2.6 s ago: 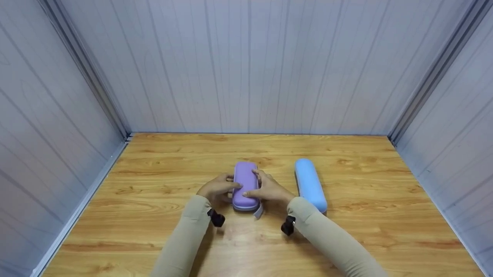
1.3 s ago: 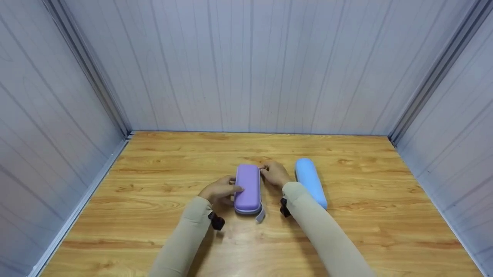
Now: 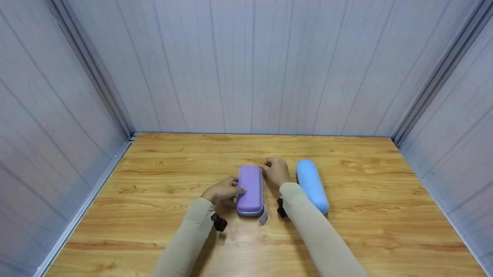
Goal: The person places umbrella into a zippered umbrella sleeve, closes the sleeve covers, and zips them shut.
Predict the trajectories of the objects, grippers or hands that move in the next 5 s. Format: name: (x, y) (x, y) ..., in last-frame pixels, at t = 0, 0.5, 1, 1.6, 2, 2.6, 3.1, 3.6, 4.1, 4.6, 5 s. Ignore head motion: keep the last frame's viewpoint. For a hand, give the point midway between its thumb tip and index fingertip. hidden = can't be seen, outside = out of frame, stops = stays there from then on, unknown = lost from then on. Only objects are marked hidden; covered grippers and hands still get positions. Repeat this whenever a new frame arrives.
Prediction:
right hand: (259, 165) (258, 164) (255, 162) (249, 161) (247, 160) (246, 159) (253, 165) (255, 170) (251, 178) stops

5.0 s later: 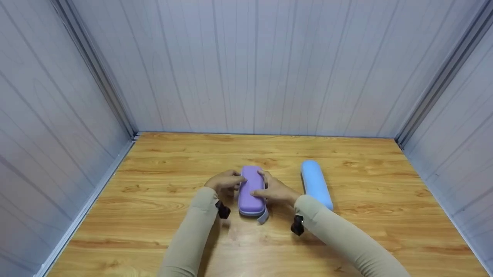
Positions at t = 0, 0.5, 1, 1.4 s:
left hand: (242, 177) (252, 164) stops

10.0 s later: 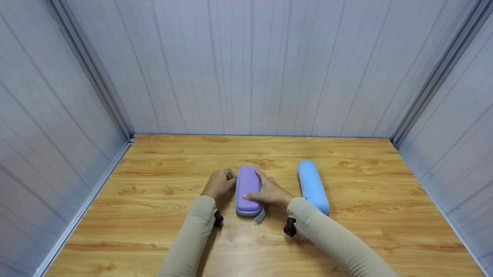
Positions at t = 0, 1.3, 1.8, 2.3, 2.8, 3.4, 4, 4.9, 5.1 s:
left hand: (233, 178) (232, 187) (232, 192) (231, 192) (231, 197) (231, 201) (229, 205) (229, 210) (229, 210)

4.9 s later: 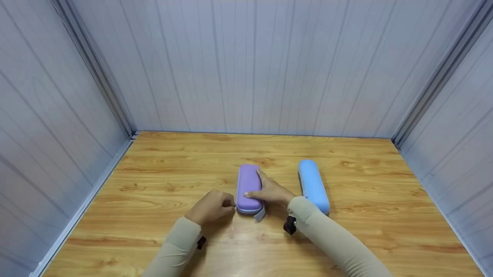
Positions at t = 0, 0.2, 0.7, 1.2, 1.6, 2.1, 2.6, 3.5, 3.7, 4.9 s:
left hand: (230, 207) (230, 208) (232, 211) (238, 216) (243, 218) (245, 218) (246, 216) (241, 180) stops
right hand: (249, 179) (249, 179) (250, 179) (250, 179) (249, 179) (249, 179) (250, 178) (249, 179) (250, 179) (250, 194)

